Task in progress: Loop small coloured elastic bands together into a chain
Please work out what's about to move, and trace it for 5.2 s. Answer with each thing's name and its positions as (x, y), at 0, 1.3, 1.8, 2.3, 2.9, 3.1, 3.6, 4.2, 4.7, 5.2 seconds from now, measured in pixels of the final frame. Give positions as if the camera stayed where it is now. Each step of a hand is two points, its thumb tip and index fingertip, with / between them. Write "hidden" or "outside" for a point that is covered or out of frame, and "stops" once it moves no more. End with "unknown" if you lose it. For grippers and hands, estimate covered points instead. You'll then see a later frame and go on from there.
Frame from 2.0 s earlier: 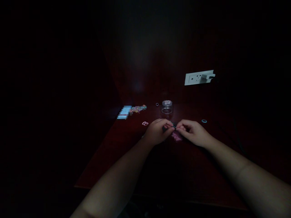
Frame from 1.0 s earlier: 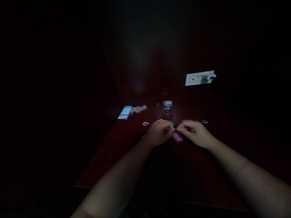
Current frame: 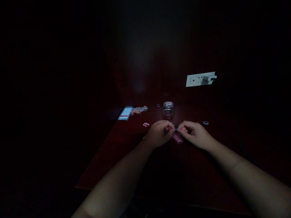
small blue elastic band: (176, 130) (176, 129) (153, 128) (154, 127) (157, 127) (158, 127) (169, 134) (169, 136) (159, 135) hidden
left hand: (173, 130)/(174, 130) (173, 129)/(173, 131) (152, 127)/(152, 127) (154, 126)/(153, 128) (156, 127)/(155, 129) (156, 128)/(156, 129) (165, 134)/(165, 136) (164, 138)/(165, 138) (157, 135)/(158, 136) (156, 132)/(157, 133)
right hand: (178, 130)/(179, 133) (179, 131)/(180, 132) (179, 130)/(180, 132) (179, 130)/(181, 133) (179, 130)/(181, 133) (179, 131)/(181, 134) (173, 135)/(172, 134) (173, 138)/(175, 140) (176, 134)/(178, 136) (177, 134)/(178, 136)

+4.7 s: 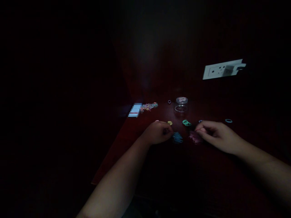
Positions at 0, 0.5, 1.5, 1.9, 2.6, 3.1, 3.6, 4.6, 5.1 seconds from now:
small pink elastic band: hidden hidden hidden hidden (152, 111) (193, 119) (196, 124) (196, 127) (195, 127)
left hand: (172, 134)/(172, 134) (171, 130)/(171, 131) (152, 114)/(153, 110) (151, 112)/(151, 110) (151, 111)/(151, 111) (188, 120)/(190, 120) (192, 124)/(194, 124) (193, 128)/(194, 128) (190, 128)/(191, 128)
right hand: (196, 133)/(197, 135) (196, 133)/(198, 135) (196, 132)/(198, 136) (197, 133)/(198, 136) (197, 132)/(199, 135) (198, 126)/(196, 121) (199, 125)/(197, 126) (199, 128)/(199, 131) (198, 128)/(199, 131)

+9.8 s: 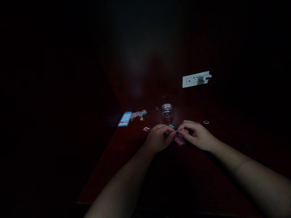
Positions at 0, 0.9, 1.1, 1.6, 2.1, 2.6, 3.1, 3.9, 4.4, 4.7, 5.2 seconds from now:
small pink elastic band: (176, 131) (177, 132) (177, 132) (177, 131) (177, 132) (177, 132) (177, 132) (177, 134) (179, 132) (180, 133) (182, 133)
left hand: (175, 133)/(175, 134) (174, 133)/(174, 135) (174, 134)/(174, 135) (176, 136)/(175, 132) (175, 134)/(175, 134) (175, 135)/(175, 133) (174, 135)/(175, 135) (173, 135)/(173, 136) (162, 129)/(162, 130) (143, 121)/(143, 121) (139, 120)/(141, 118)
right hand: (179, 132)/(179, 134) (180, 132)/(180, 135) (179, 132)/(180, 134) (180, 132)/(180, 134) (180, 132)/(181, 135) (180, 132)/(181, 134) (180, 133)/(181, 136) (180, 132)/(182, 136) stops

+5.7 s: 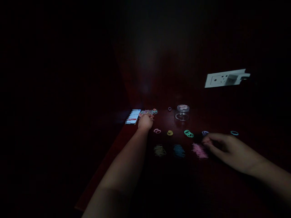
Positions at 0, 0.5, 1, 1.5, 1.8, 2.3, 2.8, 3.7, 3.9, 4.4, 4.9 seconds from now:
small pale elastic band: hidden hidden hidden hidden hidden hidden (159, 115) (199, 139) (197, 140) (200, 141) (199, 142)
left hand: (151, 118)/(153, 117) (151, 117)/(152, 117) (150, 117)/(153, 115) (150, 117)/(153, 113) (150, 117)/(153, 112) (151, 115)/(153, 113) (159, 116)/(160, 115) (198, 144)/(199, 138) (194, 142)/(197, 137) (198, 146)/(198, 143) (197, 143)/(197, 143)
right hand: (204, 145)/(206, 149) (203, 145)/(207, 150) (203, 145)/(207, 150) (203, 144)/(206, 150) (203, 144)/(206, 150) (203, 143)/(206, 149) (205, 136)/(205, 141) (202, 142)/(200, 143) (203, 142)/(200, 142) (203, 142)/(201, 144) (203, 143)/(202, 145)

